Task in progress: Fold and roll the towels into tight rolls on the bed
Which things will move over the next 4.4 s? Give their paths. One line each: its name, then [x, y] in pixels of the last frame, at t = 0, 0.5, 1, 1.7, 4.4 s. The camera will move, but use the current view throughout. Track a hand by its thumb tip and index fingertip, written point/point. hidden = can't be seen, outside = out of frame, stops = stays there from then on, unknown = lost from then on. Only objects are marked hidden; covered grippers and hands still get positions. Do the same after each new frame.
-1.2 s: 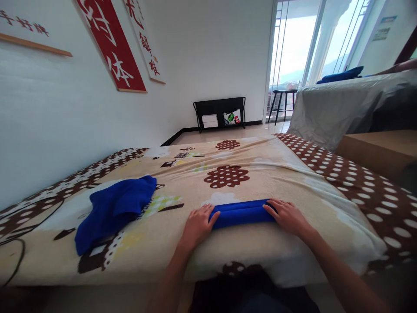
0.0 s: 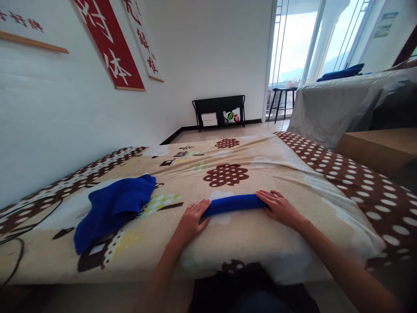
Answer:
blue towel: [235, 203] [238, 195] [246, 183] [288, 173] [298, 156]
blue towel: [125, 197] [125, 197] [125, 197] [125, 197] [199, 189]
left hand: [209, 218]/[214, 202] [210, 209]/[212, 200] [254, 232]/[249, 217] [286, 223]/[277, 209] [197, 151]/[202, 161]
right hand: [267, 207]/[254, 195] [269, 187]/[260, 182] [245, 144]/[237, 141] [295, 152]/[277, 135] [251, 171]/[246, 174]

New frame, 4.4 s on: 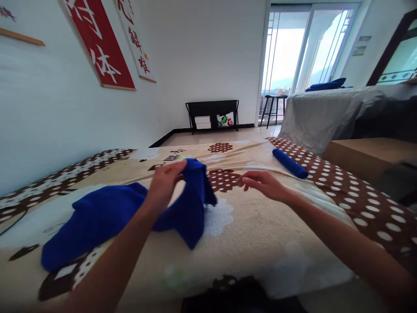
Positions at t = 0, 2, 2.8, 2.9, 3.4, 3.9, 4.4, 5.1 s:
blue towel: [189, 202] [228, 200] [227, 212] [227, 215] [229, 219] stops
left hand: [188, 160]/[193, 170] [145, 219]/[142, 224] [138, 243]/[138, 237] [136, 250]/[137, 244] [154, 212]/[153, 205] [152, 205]/[153, 200] [174, 188]/[171, 190] [167, 187]/[164, 188]
right hand: [244, 181]/[239, 183] [315, 201]/[316, 198] [330, 216]/[329, 214] [336, 223]/[335, 219] [299, 186]/[295, 184] [282, 180]/[278, 177] [283, 176]/[283, 174] [289, 173]/[290, 173]

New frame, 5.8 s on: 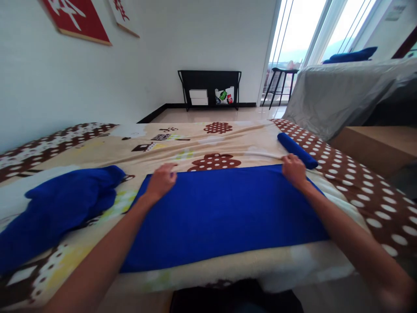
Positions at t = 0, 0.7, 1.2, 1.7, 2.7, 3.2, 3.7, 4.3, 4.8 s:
left hand: [177, 173]/[180, 166] [164, 182]/[162, 174] [160, 182]/[158, 176] [213, 187]/[212, 176] [159, 211]/[159, 196] [109, 272]/[108, 248] [233, 223]/[240, 204] [110, 283]/[100, 260] [215, 174]/[216, 171]
right hand: [281, 165]/[278, 161] [281, 172]/[278, 164] [284, 171]/[283, 165] [247, 184]/[242, 174] [292, 188]/[288, 177] [341, 231]/[334, 214] [236, 223]/[229, 206] [339, 239]/[338, 220] [254, 270]/[244, 253]

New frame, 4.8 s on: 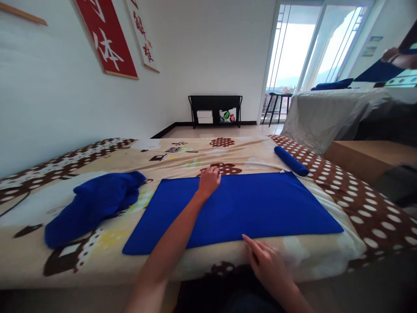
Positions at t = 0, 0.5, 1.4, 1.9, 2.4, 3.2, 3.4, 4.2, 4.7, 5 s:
blue towel: [229, 208] [229, 208] [241, 158] [236, 152] [234, 138] [231, 167] [228, 144] [230, 206] stops
left hand: [221, 176]/[221, 174] [231, 175]/[229, 172] [166, 100]/[167, 97] [136, 79]/[146, 78] [153, 86]/[142, 79] [180, 125]/[176, 124] [178, 117]/[172, 116] [181, 246]/[183, 250] [223, 219]/[227, 211] [221, 239]/[224, 219]
right hand: [252, 249]/[243, 237] [247, 238]/[239, 233] [330, 94]/[320, 90] [366, 63]/[318, 82] [318, 72]/[318, 81] [275, 115]/[275, 120] [281, 111]/[281, 115] [285, 238]/[280, 237] [248, 220]/[243, 207] [250, 236]/[246, 215]

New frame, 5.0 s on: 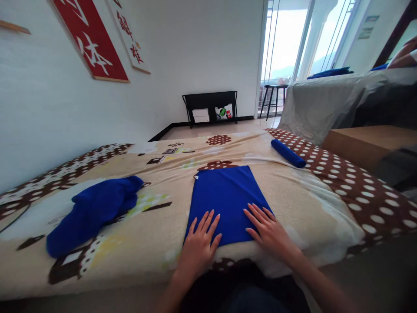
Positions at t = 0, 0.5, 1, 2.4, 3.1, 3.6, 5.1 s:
blue towel: [226, 203] [228, 206] [228, 211] [228, 202] [228, 206] [228, 203] [226, 202]
left hand: [220, 237]/[222, 217] [217, 183]/[220, 174] [210, 177]/[208, 171] [219, 226]/[226, 209] [184, 254]/[196, 241] [183, 244]/[189, 242] [191, 242]/[191, 238]
right hand: [248, 231]/[243, 212] [229, 185]/[228, 177] [242, 171]/[242, 165] [247, 224]/[237, 210] [282, 235]/[271, 227] [279, 228]/[277, 228] [275, 231]/[272, 223]

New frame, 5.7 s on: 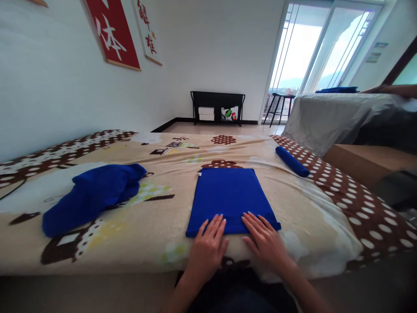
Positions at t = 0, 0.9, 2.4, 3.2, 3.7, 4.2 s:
left hand: [225, 239]/[227, 221] [198, 229]/[203, 217] [188, 228]/[193, 225] [223, 241]/[231, 221] [188, 238]/[197, 224] [183, 231]/[192, 226]
right hand: [247, 237]/[241, 218] [269, 223]/[262, 210] [278, 225]/[272, 220] [251, 232]/[242, 217] [275, 232]/[266, 217] [280, 226]/[271, 221]

